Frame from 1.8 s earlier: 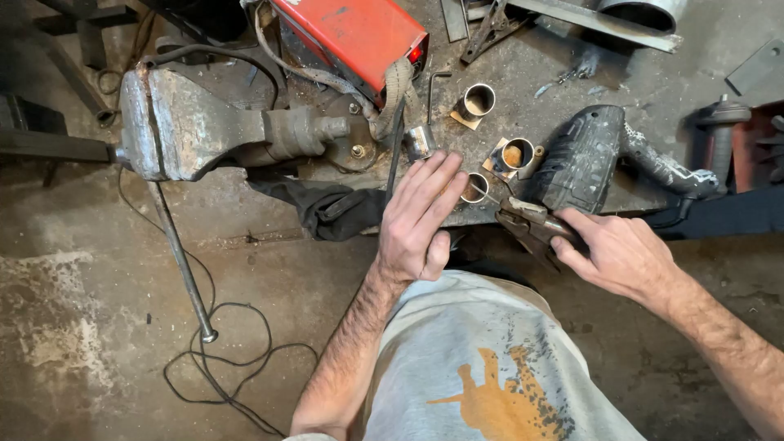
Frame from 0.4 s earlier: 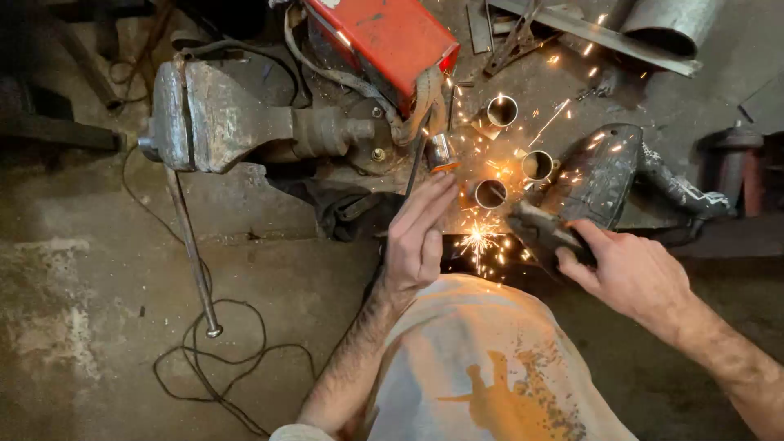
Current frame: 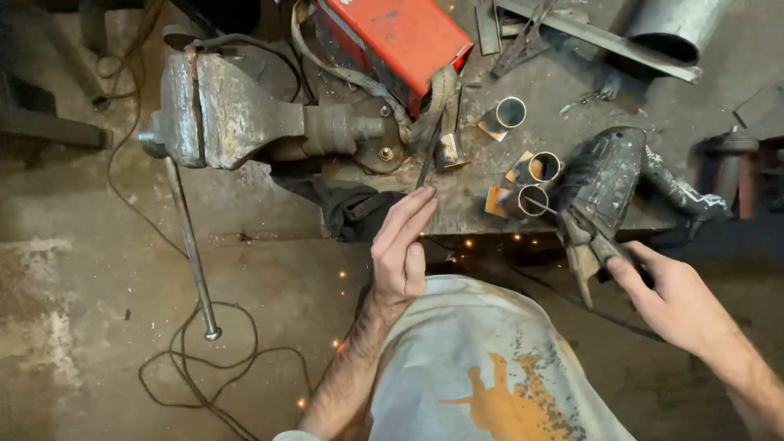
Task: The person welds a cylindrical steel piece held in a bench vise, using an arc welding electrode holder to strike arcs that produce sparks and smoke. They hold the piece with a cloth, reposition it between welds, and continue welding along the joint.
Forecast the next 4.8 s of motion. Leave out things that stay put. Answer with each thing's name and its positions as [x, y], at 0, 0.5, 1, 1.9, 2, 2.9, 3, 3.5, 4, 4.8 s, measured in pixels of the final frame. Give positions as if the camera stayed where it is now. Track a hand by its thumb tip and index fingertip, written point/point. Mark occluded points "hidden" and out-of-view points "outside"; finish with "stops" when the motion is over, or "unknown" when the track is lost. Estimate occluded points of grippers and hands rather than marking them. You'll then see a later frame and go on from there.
welding electrode holder with rod: [589, 246] [620, 268] [607, 289] [583, 308] [595, 304] [601, 337] [605, 340] [627, 336] [610, 337] [594, 316]
short steel tube with base plate: [521, 201] [533, 183] [527, 199] [521, 224] [526, 222] [466, 189] [466, 188] [494, 206] [508, 200] [494, 215]
black cloth: [353, 209] [341, 211] [375, 186] [491, 195] [493, 193] [431, 159] [430, 157] [472, 180] [497, 176] [464, 189]
left hand: [418, 238]/[432, 202] [390, 228]/[391, 195] [363, 201]/[350, 188] [486, 200]/[478, 196] [489, 198]/[480, 197] [433, 164]/[428, 153] [436, 170]/[431, 159] [471, 184]/[460, 176] [499, 176]/[488, 171] [467, 195]/[457, 193]
right hand: [607, 261]/[615, 261] [619, 304]/[634, 274] [595, 322]/[620, 300] [577, 339]/[597, 317] [594, 333]/[592, 301] [595, 366]/[620, 335] [598, 368]/[622, 335] [610, 359]/[623, 332] [599, 359]/[614, 337] [585, 340]/[607, 327]

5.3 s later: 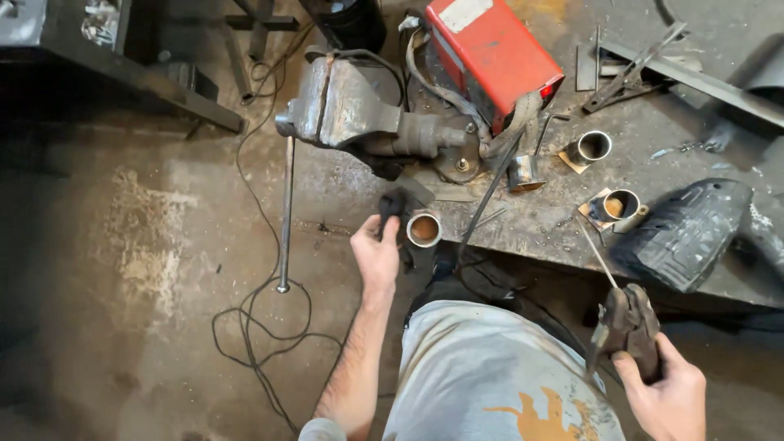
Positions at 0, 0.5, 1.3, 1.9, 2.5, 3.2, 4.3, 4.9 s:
welding electrode holder with rod: [628, 327] [608, 306] [551, 292] [481, 277] [431, 208] [458, 205] [466, 203] [483, 216]
short steel tube with base plate: [423, 229] [382, 218] [275, 127] [287, 119] [297, 115] [287, 106] [268, 111] [277, 87]
black cloth: [393, 211] [354, 201] [277, 102] [275, 100] [285, 95] [270, 86] [270, 82] [278, 23]
left hand: [395, 219]/[399, 218] [355, 208]/[356, 208] [264, 111]/[259, 112] [264, 109]/[262, 117] [274, 106]/[274, 116] [261, 98]/[266, 115] [251, 90]/[249, 85] [260, 24]/[254, 22]
right hand: [617, 353]/[632, 337] [598, 334]/[606, 317] [535, 318]/[545, 316] [493, 289]/[482, 263] [447, 221]/[454, 218] [474, 215]/[473, 213] [482, 215]/[475, 208] [500, 227]/[494, 227]

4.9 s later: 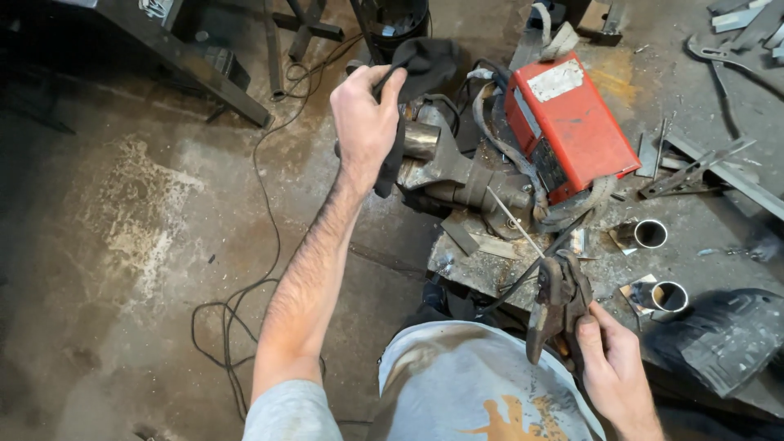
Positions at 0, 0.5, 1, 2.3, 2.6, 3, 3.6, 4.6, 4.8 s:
short steel tube with base plate: [418, 140] [418, 140] [418, 140] [418, 140] [418, 140] [418, 140] [432, 161] [433, 152] [431, 150]
black cloth: [416, 74] [408, 141] [394, 146] [382, 124] [355, 130] [406, 162] [415, 188] [417, 172] [411, 165]
left hand: [401, 71]/[392, 66] [387, 152]/[379, 133] [377, 146]/[367, 144] [365, 109]/[354, 86] [321, 117]/[314, 89] [408, 184]/[372, 137] [401, 176]/[390, 134] [410, 170]/[388, 135] [414, 174]/[385, 133]
right hand: [581, 318]/[568, 313] [585, 319]/[570, 304] [593, 323]/[578, 310] [578, 317]/[563, 304] [574, 316]/[562, 302] [578, 314]/[564, 304] [576, 314]/[563, 303] [570, 312]/[560, 295] [572, 311]/[560, 294]

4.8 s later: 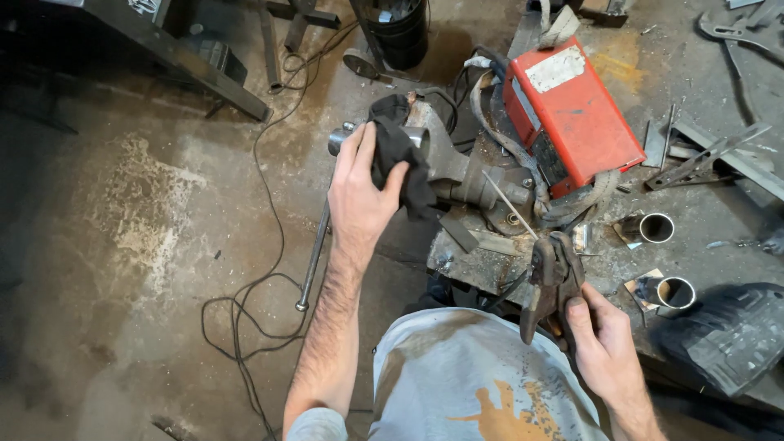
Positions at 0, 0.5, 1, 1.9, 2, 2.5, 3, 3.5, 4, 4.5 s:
welding electrode holder with rod: [555, 278] [535, 277] [528, 257] [532, 211] [524, 209] [493, 192] [488, 190] [481, 190] [472, 188] [471, 190]
short steel tube with base plate: [415, 140] [406, 142] [411, 131] [425, 127] [427, 128] [423, 127] [423, 125] [422, 125] [421, 127] [415, 128]
left hand: [402, 164]/[369, 123] [376, 159]/[367, 131] [376, 145]/[374, 108] [383, 143]/[383, 110] [385, 142]/[385, 111] [382, 145]/[382, 107] stops
right hand: [570, 301]/[558, 283] [551, 297]/[540, 278] [545, 277]/[534, 270] [560, 231]/[554, 213] [555, 227]/[554, 207] [515, 209]/[523, 190] [506, 211]/[519, 178] [497, 215]/[510, 175] [490, 216]/[503, 174] [491, 218]/[502, 177]

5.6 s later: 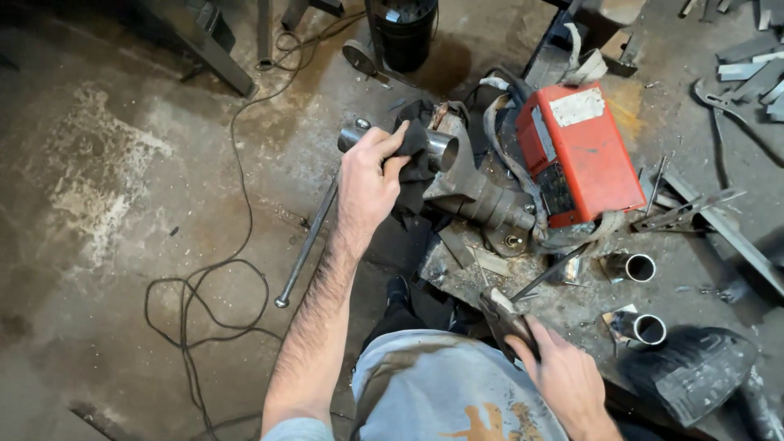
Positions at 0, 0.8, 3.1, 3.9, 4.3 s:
welding electrode holder with rod: [507, 321] [683, 330] hidden [527, 251] [520, 243]
short steel tube with base plate: [439, 149] [431, 153] [452, 158] [456, 163] [454, 165]
black cloth: [413, 157] [405, 175] [427, 175] stops
left hand: [405, 156]/[407, 120] [396, 160]/[401, 124] [419, 165]/[421, 130] [422, 172]/[429, 139] [419, 171]/[427, 139]
right hand: [512, 342]/[529, 320] [676, 342]/[695, 351] unknown

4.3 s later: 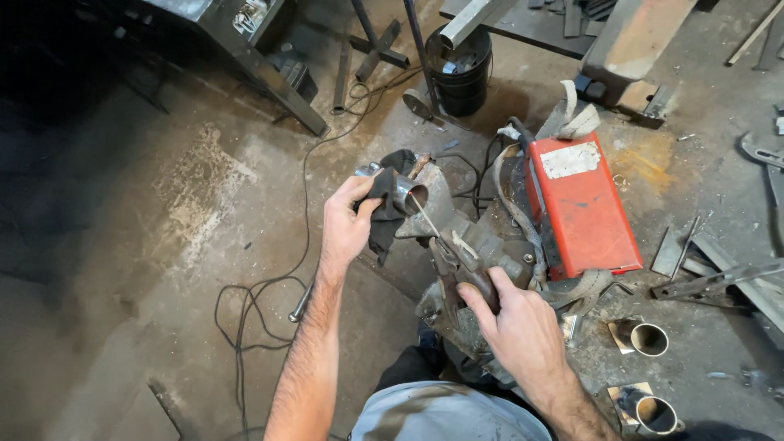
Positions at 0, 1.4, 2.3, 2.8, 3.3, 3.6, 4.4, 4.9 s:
welding electrode holder with rod: [461, 272] [436, 262] [443, 257] [546, 335] [514, 323] [514, 320] [520, 320] [511, 319]
left hand: [377, 199]/[383, 172] [375, 201]/[377, 170] [373, 203]/[374, 172] [374, 205]/[375, 175] [378, 206]/[383, 178] [377, 205]/[382, 179] [375, 201]/[378, 179] [385, 174]/[388, 158]
right hand: [464, 289]/[488, 284] [438, 286]/[464, 264] [440, 281]/[461, 261] [553, 367]/[573, 339] [519, 348]/[530, 334] [515, 342]/[528, 324] [527, 346]/[537, 332] [514, 349]/[530, 328]

